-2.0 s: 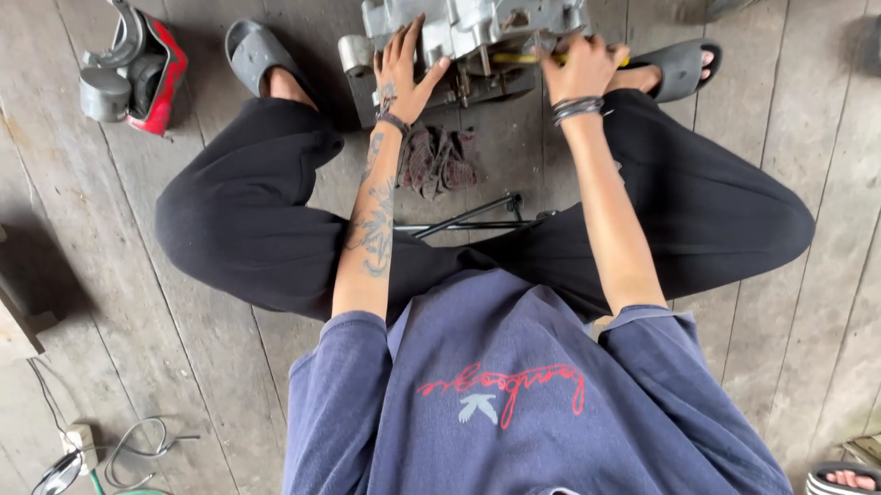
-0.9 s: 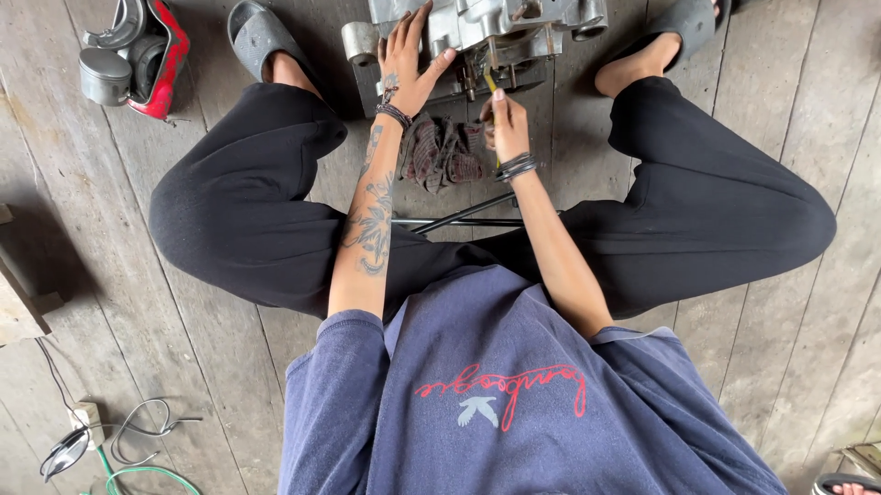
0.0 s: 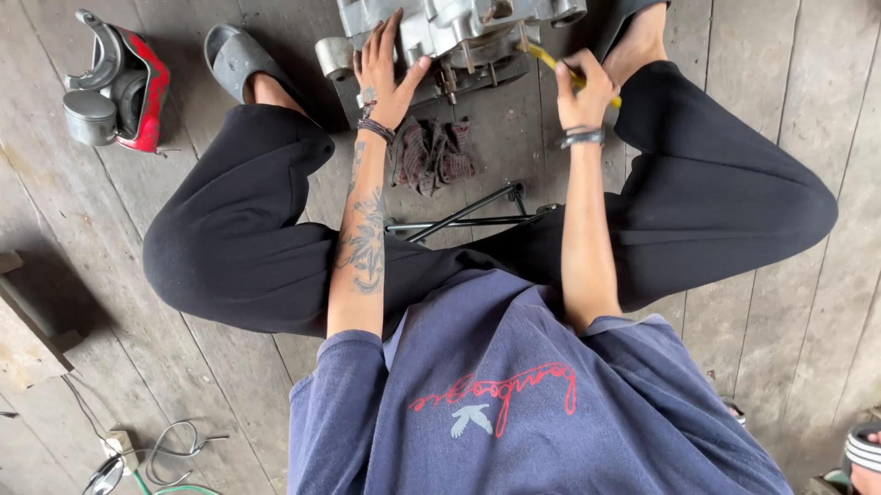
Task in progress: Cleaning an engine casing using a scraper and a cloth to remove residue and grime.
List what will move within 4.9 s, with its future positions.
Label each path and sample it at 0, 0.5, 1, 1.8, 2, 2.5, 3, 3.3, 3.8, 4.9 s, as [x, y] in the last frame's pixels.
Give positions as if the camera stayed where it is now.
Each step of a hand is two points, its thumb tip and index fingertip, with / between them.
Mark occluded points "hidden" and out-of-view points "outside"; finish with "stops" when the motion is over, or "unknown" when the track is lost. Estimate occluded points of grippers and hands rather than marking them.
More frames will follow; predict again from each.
yellow-handled wire brush: [570, 74] [577, 33] [588, 16] [555, 77] [556, 75] [494, 116] [491, 121] [449, 134] [413, 140] [436, 146]
left hand: [434, 61]/[400, 13] [427, 63]/[400, 19] [424, 63]/[401, 20] [423, 62]/[397, 21] [426, 65]/[402, 21] [426, 69]/[404, 28] [427, 73]/[406, 37] [409, 68]/[404, 48] [413, 70]/[412, 45] [410, 65]/[410, 54]
right hand: [557, 65]/[563, 67] [537, 34]/[560, 35] [568, 10]/[581, 2] [532, 75]/[550, 75] [517, 73]/[545, 77] [496, 123]/[493, 119] [504, 133]/[502, 118] [463, 147]/[464, 129] [421, 152]/[428, 135] [445, 151]/[441, 141]

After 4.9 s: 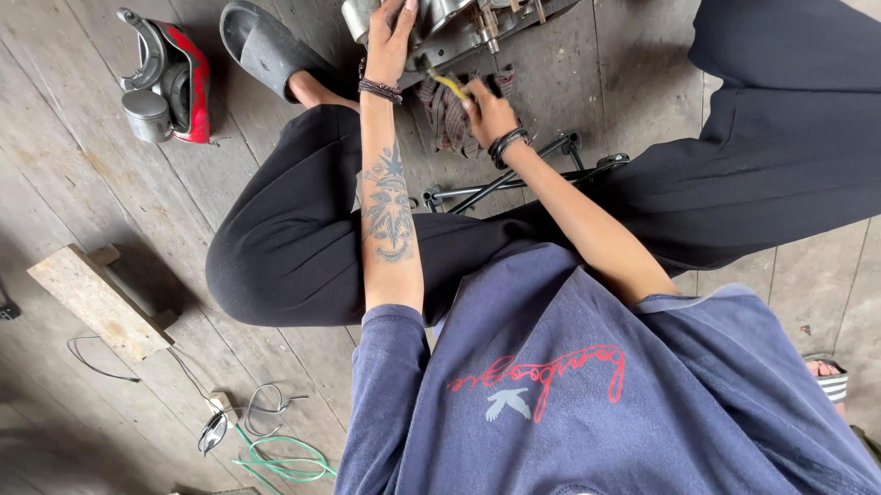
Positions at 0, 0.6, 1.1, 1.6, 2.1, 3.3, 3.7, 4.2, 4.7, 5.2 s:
yellow-handled wire brush: [460, 92] [457, 88] [469, 66] [448, 68] [463, 78] [471, 65] [459, 61] [440, 69] [453, 64] [465, 76]
left hand: [413, 4]/outside [421, 12]/outside stops
right hand: [470, 97]/[465, 85] [463, 94]/[464, 79] [474, 81]/[477, 52] [465, 79]/[461, 61] [468, 81]/[464, 58] [462, 68]/[468, 65] [456, 59]/[471, 35] [439, 75]/[451, 56] [455, 76]/[457, 68] [471, 91]/[464, 78]

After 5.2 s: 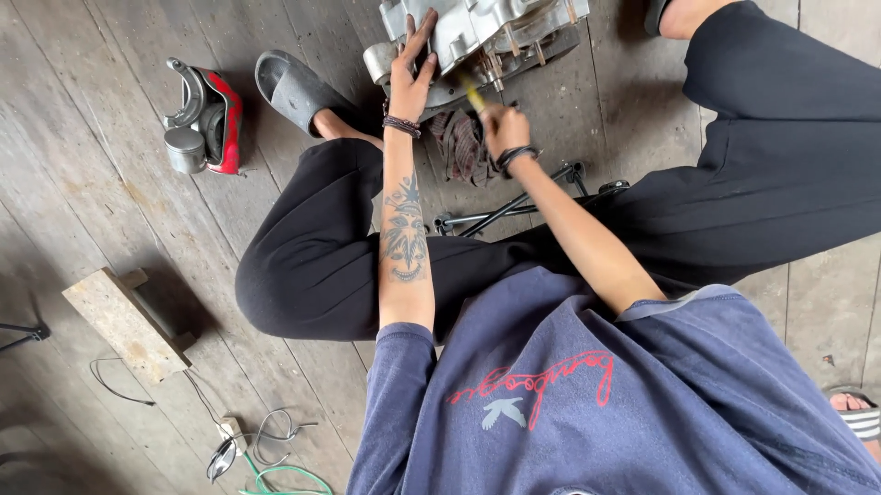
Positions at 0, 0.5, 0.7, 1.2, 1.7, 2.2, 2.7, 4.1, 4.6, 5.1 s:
yellow-handled wire brush: [479, 104] [477, 102] [484, 106] [454, 111] [485, 102] outside outside outside outside outside
left hand: [440, 52]/[435, 13] [439, 56]/[436, 15] [439, 57]/[436, 16] [432, 56]/[430, 12] [426, 35]/[432, 7] [419, 26]/[424, 8] [417, 20]/outside [423, 25]/[427, 6] stops
right hand: [485, 118]/[478, 107] [483, 126]/[475, 116] [487, 113]/[486, 110] [461, 118]/[449, 116] [491, 116]/[496, 104] outside outside outside outside outside

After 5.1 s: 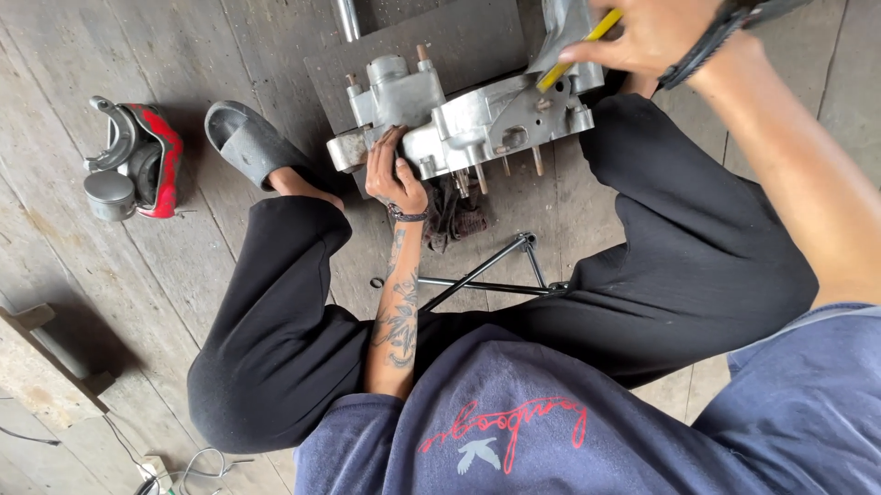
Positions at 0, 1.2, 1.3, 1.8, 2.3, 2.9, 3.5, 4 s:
yellow-handled wire brush: [592, 39] outside outside [476, 126] [415, 114] [405, 123] [395, 95] hidden
left hand: [405, 159]/[407, 128] [410, 137]/[411, 121] [404, 126]/[414, 116] [453, 86]/[435, 64] [410, 106]/[396, 61] [395, 116]/[384, 69] [393, 79]/[374, 24] [404, 102]/[392, 76]
right hand: [566, 52]/[612, 26] outside outside [497, 155]/[456, 116] [509, 37]/outside [485, 21]/outside [489, 16]/outside [507, 4]/outside

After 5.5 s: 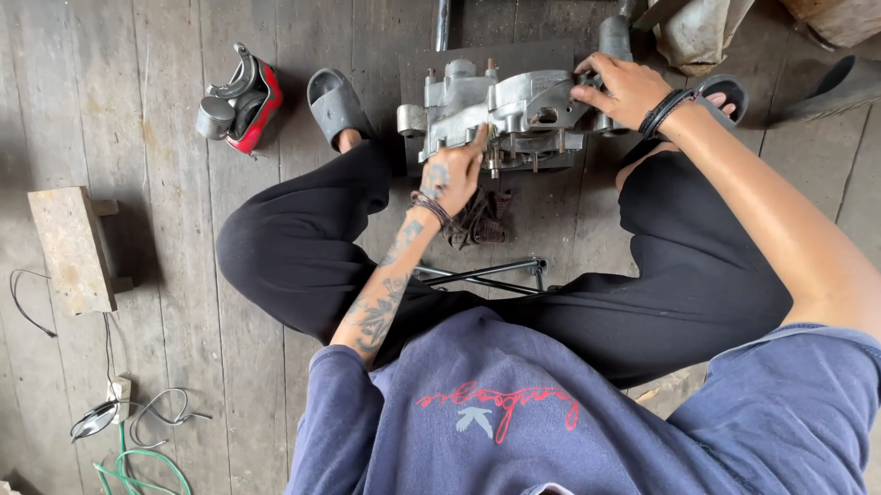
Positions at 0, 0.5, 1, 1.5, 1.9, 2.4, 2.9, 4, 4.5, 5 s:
yellow-handled wire brush: hidden [454, 139] [449, 176] [454, 167] [437, 158] [434, 150] [420, 124] [424, 124] [392, 137] [380, 125]
left hand: [473, 155]/[481, 116] [474, 98]/[471, 94] [470, 123]/[467, 132] [474, 130]/[470, 130] [456, 128]/[454, 124] [456, 129]/[454, 124] [454, 117]/[451, 113] [459, 118]/[459, 114] [427, 128]/[428, 124] [413, 132]/[412, 128]

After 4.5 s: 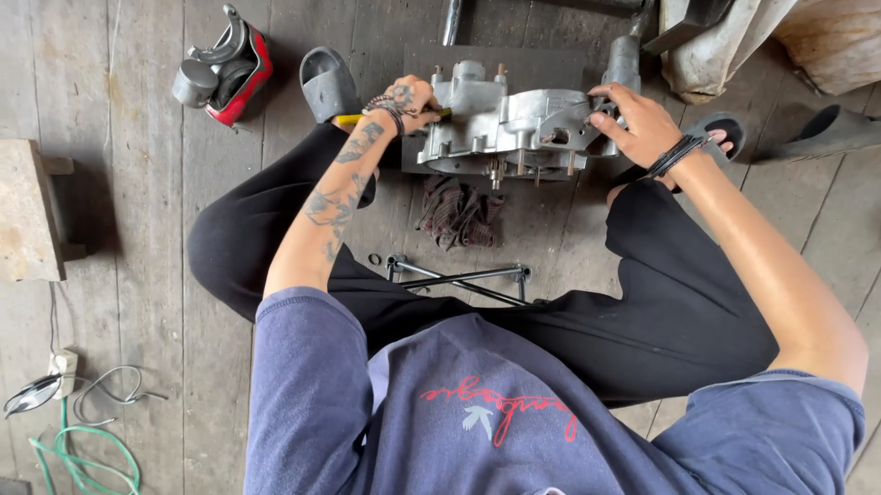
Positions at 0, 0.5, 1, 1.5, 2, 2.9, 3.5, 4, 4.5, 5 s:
yellow-handled wire brush: [391, 118] [380, 104] [388, 115] [400, 139] [387, 161] [400, 156] [421, 166] [385, 135] [381, 127] [459, 200]
left hand: [429, 114]/[431, 110] [413, 115]/[413, 111] [422, 103]/[421, 105] [426, 116]/[423, 114] [400, 123]/[401, 110] [402, 118]/[409, 111] [433, 131]/[441, 134] [400, 118]/[400, 113] [408, 99]/[398, 100] [440, 162]/[458, 162]
right hand: [596, 114]/[595, 91] [593, 115]/[592, 93] [591, 114]/[591, 93] [598, 115]/[600, 92] [600, 118]/[602, 95] [611, 111]/[610, 89] [621, 104]/[615, 85] [617, 107]/[612, 89] [622, 110]/[614, 92] [558, 212]/[539, 211]

